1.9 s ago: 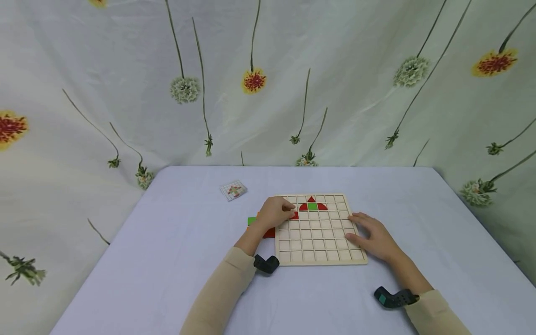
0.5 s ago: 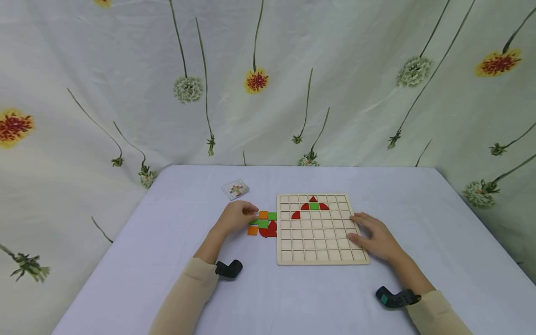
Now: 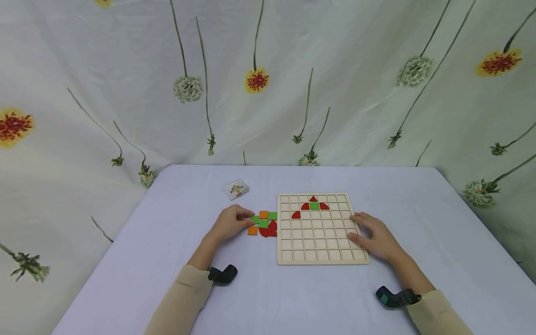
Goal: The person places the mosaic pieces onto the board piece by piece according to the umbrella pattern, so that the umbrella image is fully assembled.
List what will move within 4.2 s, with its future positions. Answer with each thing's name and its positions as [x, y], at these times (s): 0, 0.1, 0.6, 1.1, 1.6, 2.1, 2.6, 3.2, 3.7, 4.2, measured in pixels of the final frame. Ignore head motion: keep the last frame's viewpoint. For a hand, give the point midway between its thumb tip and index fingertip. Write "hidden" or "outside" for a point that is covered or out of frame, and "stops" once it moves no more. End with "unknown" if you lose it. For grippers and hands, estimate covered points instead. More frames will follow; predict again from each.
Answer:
green square tile: [255, 220] [254, 220] [255, 219] [255, 218] [268, 212] [283, 211] [296, 211] [305, 213] stops
left hand: [244, 218] [243, 219] [243, 218] [244, 212] [258, 206] [272, 205] [285, 206] [294, 208] stops

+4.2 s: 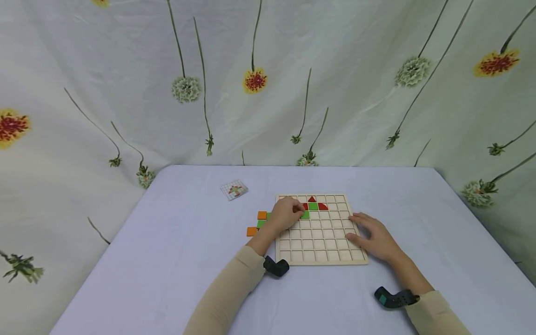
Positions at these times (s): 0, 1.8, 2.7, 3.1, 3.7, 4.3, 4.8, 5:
orange square tile: [262, 215] [262, 215] [263, 216] [262, 220] [262, 220] [265, 217] [276, 215] [281, 213]
left hand: [294, 212] [249, 211] [251, 214] [251, 215] [254, 220] [256, 215] [268, 213] [273, 211]

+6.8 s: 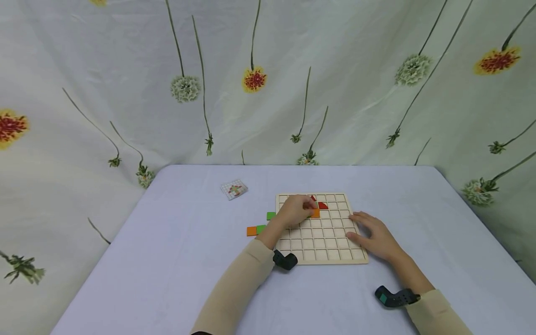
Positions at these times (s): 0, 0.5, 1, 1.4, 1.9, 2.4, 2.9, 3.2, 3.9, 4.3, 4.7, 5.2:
green square tile: [271, 216] [271, 216] [271, 216] [271, 216] [271, 216] [271, 216] [272, 216] [271, 216] [275, 212] [283, 211] [293, 211] [304, 212]
left hand: [305, 210] [305, 211] [303, 212] [291, 211] [272, 209] [261, 211] [260, 214] [260, 215] [264, 207] [273, 206] [283, 206] [294, 207]

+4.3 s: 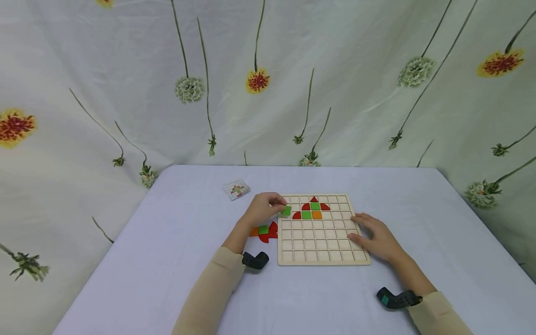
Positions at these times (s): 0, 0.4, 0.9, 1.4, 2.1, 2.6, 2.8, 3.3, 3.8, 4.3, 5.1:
green square tile: [286, 211] [296, 211] [306, 212] [315, 213] [323, 216] stops
left hand: [275, 207] [285, 206] [296, 208] [304, 209] [313, 211] [318, 210] [317, 211] [316, 211] [315, 212] [307, 211] [277, 215]

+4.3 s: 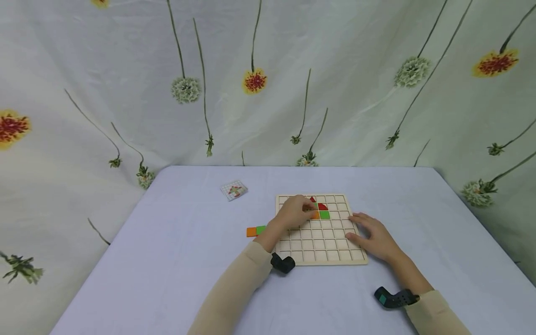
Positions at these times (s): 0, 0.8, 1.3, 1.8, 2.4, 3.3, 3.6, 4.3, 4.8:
red quarter-circle tile: [271, 226] [271, 226] [271, 226] [272, 226] [270, 224] [276, 217] [286, 215] [306, 214] [317, 215]
left hand: [305, 211] [275, 216] [260, 218] [262, 223] [263, 225] [270, 216] [280, 214] [299, 211] [310, 212]

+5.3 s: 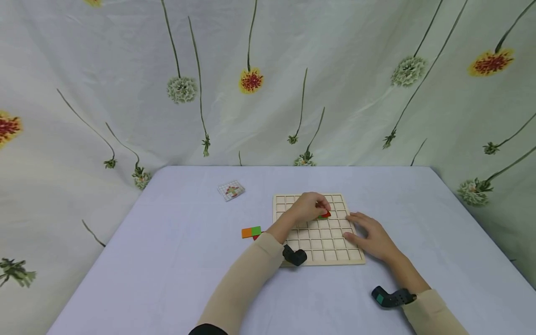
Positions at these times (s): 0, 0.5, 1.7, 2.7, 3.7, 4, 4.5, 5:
left hand: [317, 211] [323, 211] [321, 212] [280, 218] [247, 227] [247, 229] [247, 231] [249, 227]

